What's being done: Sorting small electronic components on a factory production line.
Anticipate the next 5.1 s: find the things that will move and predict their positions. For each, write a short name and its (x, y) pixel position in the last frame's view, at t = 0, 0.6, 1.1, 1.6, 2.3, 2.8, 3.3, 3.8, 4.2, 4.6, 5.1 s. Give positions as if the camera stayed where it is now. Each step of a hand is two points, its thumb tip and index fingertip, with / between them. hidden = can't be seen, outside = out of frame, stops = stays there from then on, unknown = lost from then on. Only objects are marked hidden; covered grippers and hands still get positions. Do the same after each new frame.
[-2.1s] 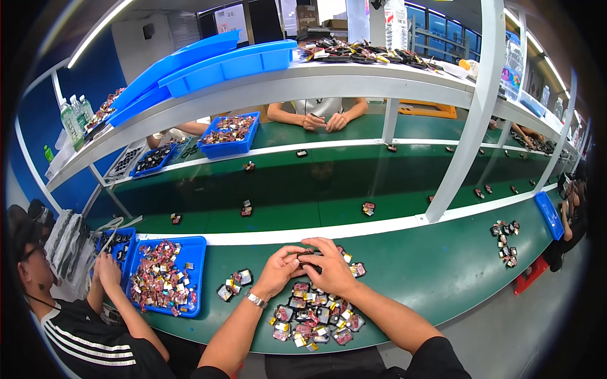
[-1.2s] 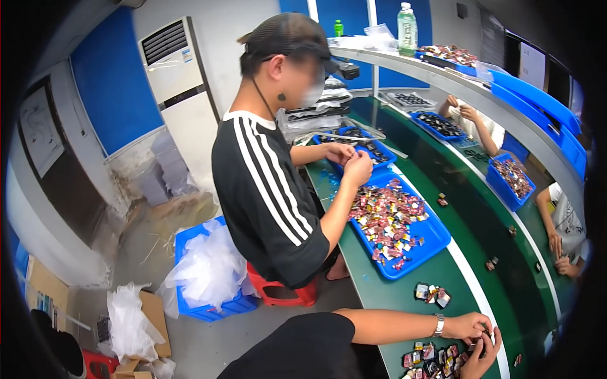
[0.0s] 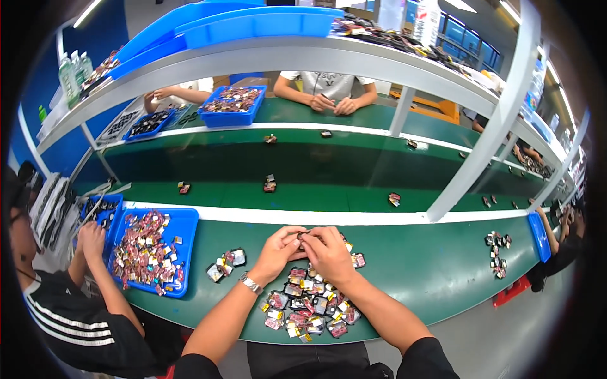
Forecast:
small black-cased circuit module with battery: (303, 239) (321, 240) (327, 242) (344, 241) (385, 189) (435, 204) stops
small black-cased circuit module with battery: (269, 185) (269, 185) (269, 185) (269, 185) (269, 185) (301, 184) (311, 250) (304, 247) stops
right hand: (307, 244)/(306, 237) (303, 245)/(303, 236) (303, 244)/(302, 235) (304, 241)/(303, 237) (367, 193)/(370, 186) (295, 192)/(309, 178) (314, 262)/(308, 228) (310, 248)/(311, 240) (310, 250)/(311, 245) stops

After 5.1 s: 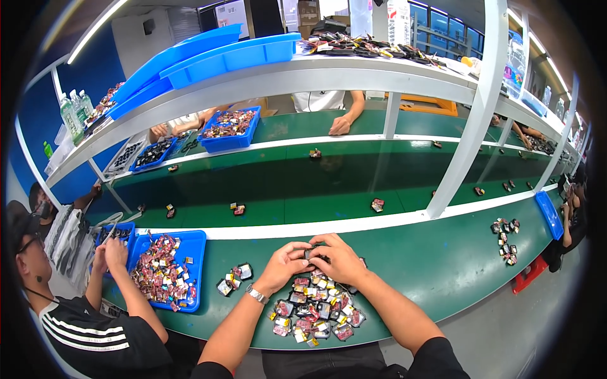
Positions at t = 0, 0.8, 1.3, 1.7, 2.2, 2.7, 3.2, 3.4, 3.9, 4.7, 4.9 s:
small black-cased circuit module with battery: (309, 254) (312, 256) (314, 255) (313, 254) (309, 254) (307, 254) (311, 251) (310, 252) (335, 211) (354, 202) (354, 202)
small black-cased circuit module with battery: (238, 208) (238, 208) (238, 208) (238, 208) (238, 208) (238, 208) (238, 208) (238, 208) (238, 208) (268, 247) (276, 275)
left hand: (305, 259)/(311, 247) (302, 255)/(308, 247) (301, 255)/(306, 248) (300, 256)/(304, 249) (301, 253)/(305, 244) (300, 253)/(305, 245) (303, 254)/(305, 248) (303, 256)/(305, 249) (291, 248)/(293, 238) (286, 241)/(293, 239) (297, 246)/(311, 248)
right hand: (314, 261)/(314, 258) (310, 261)/(309, 257) (310, 262)/(307, 258) (308, 264)/(304, 256) (311, 258)/(309, 252) (309, 257)/(308, 251) (310, 255)/(309, 247) (310, 256)/(310, 249) (340, 204)/(341, 201) (315, 237)/(312, 205) (323, 262)/(309, 231)

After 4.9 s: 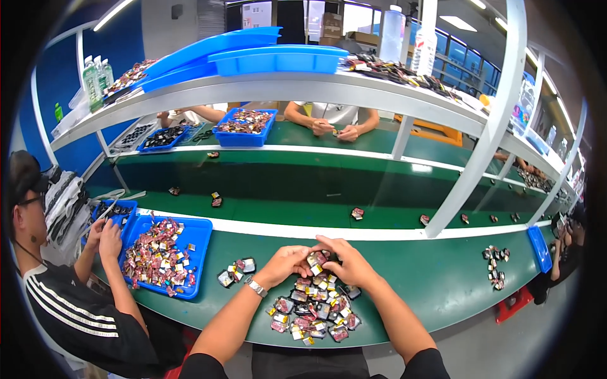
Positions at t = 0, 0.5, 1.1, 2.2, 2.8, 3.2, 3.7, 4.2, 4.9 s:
left hand: (304, 249)/(315, 253) (309, 257)/(316, 249) (309, 262)/(317, 251) (309, 262)/(315, 253) (307, 260)/(313, 252) (305, 258)/(310, 250) (306, 257)/(312, 249) stops
right hand: (327, 267)/(318, 236) (319, 261)/(321, 252) (322, 267)/(321, 260) (316, 267)/(316, 262) (315, 268)/(313, 262) (314, 268)/(311, 258) (317, 262)/(315, 254) (315, 261)/(315, 255) (317, 260)/(319, 248)

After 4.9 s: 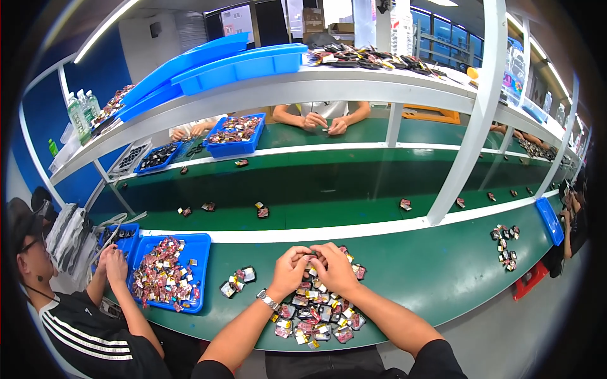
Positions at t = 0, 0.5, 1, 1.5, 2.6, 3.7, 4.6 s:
small black-cased circuit module with battery: (312, 255) (324, 212) (349, 209) stops
small black-cased circuit module with battery: (262, 210) (262, 210) (263, 213) (297, 272) (309, 264) (314, 260) (312, 253)
left hand: (307, 257)/(309, 252) (286, 243)/(289, 241) (285, 239)/(287, 247) (304, 252)/(315, 256) (307, 268)/(315, 253) (303, 261)/(309, 252) (300, 259)/(303, 248)
right hand: (314, 260)/(314, 248) (324, 207)/(328, 204) (280, 218)/(290, 197) (326, 268)/(312, 239) (316, 268)/(315, 266) (311, 266)/(309, 259) (315, 261)/(312, 253)

